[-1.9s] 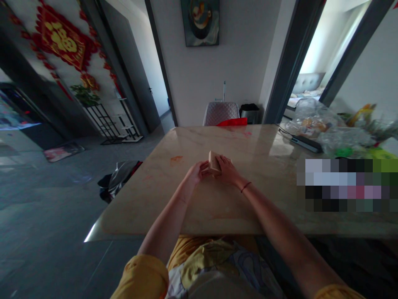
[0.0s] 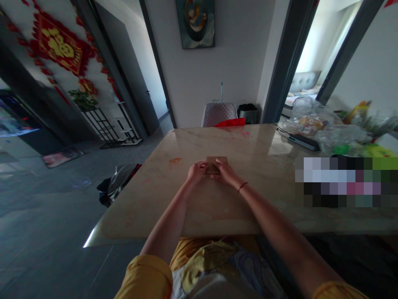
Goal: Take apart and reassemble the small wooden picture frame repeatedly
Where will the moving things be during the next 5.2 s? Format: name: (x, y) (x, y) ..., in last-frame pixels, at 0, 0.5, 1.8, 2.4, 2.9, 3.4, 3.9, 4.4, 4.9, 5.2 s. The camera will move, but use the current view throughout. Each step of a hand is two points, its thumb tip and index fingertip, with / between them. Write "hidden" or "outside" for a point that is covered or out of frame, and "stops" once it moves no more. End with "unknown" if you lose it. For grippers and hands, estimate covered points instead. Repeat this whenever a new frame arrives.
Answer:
small wooden picture frame: (215, 166) (217, 165) (215, 164) (214, 166) (214, 166) (214, 166) (216, 161) (212, 161) (207, 162) (205, 162)
left hand: (207, 167)/(209, 164) (192, 149)/(194, 168) (211, 165)/(205, 160) (200, 161)/(193, 147) (200, 168)/(197, 149) (208, 168)/(204, 167) (215, 176)/(207, 168) (205, 154)/(204, 150) (205, 154)/(206, 153) (202, 156)/(203, 158)
right hand: (211, 176)/(211, 164) (242, 146)/(239, 164) (218, 165)/(220, 162) (227, 161)/(217, 147) (229, 169)/(222, 157) (223, 165)/(225, 173) (223, 157)/(224, 160) (226, 150)/(218, 153) (218, 155)/(209, 161) (215, 158)/(207, 164)

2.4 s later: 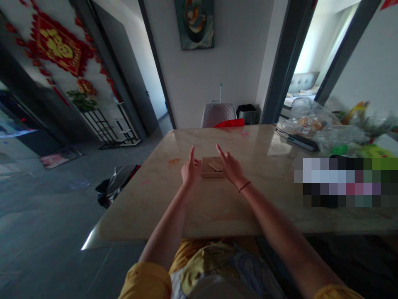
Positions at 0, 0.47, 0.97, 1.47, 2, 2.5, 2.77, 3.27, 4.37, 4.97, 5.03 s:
small wooden picture frame: (213, 167) (213, 167) (213, 167) (215, 161) (211, 161) (206, 162) (204, 163) (205, 165) (212, 164) (215, 166) (215, 167)
left hand: (199, 162)/(193, 148) (200, 168)/(197, 150) (208, 168)/(203, 168) (215, 177)/(206, 168) (204, 155)/(203, 151) (204, 154)/(206, 154) (201, 157)/(202, 159) (199, 159)/(200, 161) (207, 164)/(204, 171) stops
right hand: (227, 161)/(217, 147) (229, 170)/(221, 157) (222, 166)/(224, 174) (223, 158)/(224, 160) (225, 151)/(217, 154) (218, 156)/(209, 161) (214, 158)/(206, 164) (214, 164)/(210, 167) (223, 163)/(222, 164) (225, 166)/(225, 167) (225, 167)/(225, 167)

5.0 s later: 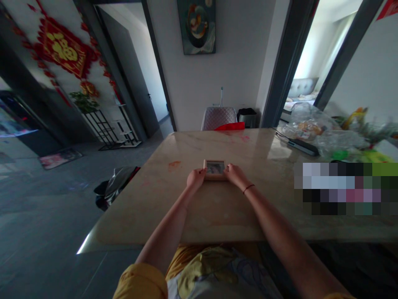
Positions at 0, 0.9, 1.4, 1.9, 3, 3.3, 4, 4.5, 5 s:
small wooden picture frame: (215, 169) (215, 169) (214, 169) (214, 169) (214, 168) (213, 169) (211, 170) (211, 159) (215, 160)
left hand: (207, 168)/(206, 177) (205, 170)/(205, 173) (204, 171)/(204, 172) (193, 159)/(192, 176) (210, 177)/(204, 174) (207, 171)/(205, 177) unknown
right hand: (226, 170)/(226, 171) (225, 169)/(225, 166) (225, 169)/(224, 167) (239, 155)/(240, 174) (223, 169)/(223, 172) (222, 170)/(223, 175) (223, 170)/(223, 170) (228, 164)/(225, 163) (228, 163)/(227, 162)

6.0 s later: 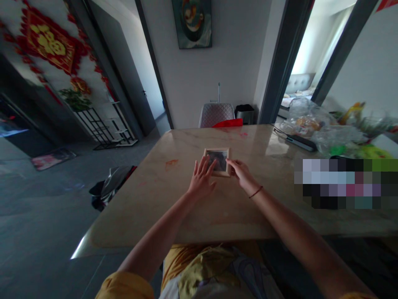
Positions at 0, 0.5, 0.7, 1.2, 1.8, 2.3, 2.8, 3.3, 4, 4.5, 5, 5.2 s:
small wooden picture frame: (216, 162) (216, 163) (214, 160) (206, 163) (211, 166) (212, 169) (215, 171) (223, 177) (212, 161) (214, 170) (210, 168) (210, 169)
left hand: (215, 182)/(214, 161) (212, 177)/(217, 162) (212, 173)/(212, 164) (199, 162)/(200, 163) (209, 168)/(205, 164) (211, 169)/(205, 165) (213, 172)/(209, 166) (220, 178)/(217, 170) (203, 161)/(205, 162) (208, 164)/(211, 171) (204, 163)/(204, 171) (205, 164)/(204, 171)
right hand: (226, 160)/(230, 165) (226, 159)/(228, 164) (231, 155)/(226, 162) (220, 165)/(223, 164) (223, 162)/(224, 166) (224, 163)/(226, 171) (223, 162)/(224, 158) (221, 163)/(224, 161) (225, 160)/(225, 157) (225, 160)/(225, 157) (220, 166)/(221, 165) (221, 166)/(221, 172)

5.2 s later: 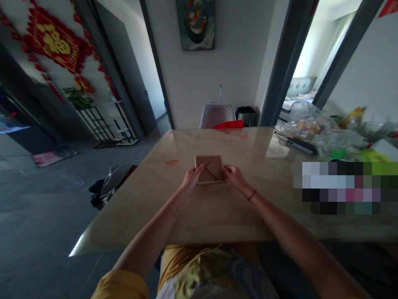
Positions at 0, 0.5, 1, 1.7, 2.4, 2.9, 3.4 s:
left hand: (206, 164)/(204, 171) (203, 163)/(202, 170) (204, 163)/(201, 167) (206, 164)/(204, 165) (207, 164)/(205, 164) (200, 162)/(201, 167) (197, 162)/(203, 167)

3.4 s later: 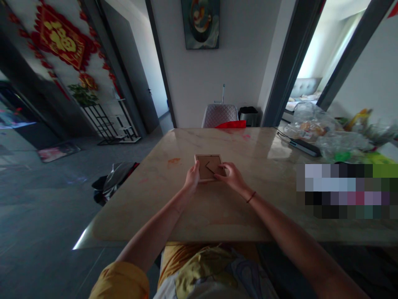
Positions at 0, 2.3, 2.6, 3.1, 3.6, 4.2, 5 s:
brown backing board with stand: (210, 168) hidden (238, 159) (236, 160) (237, 161) (240, 163) (240, 163)

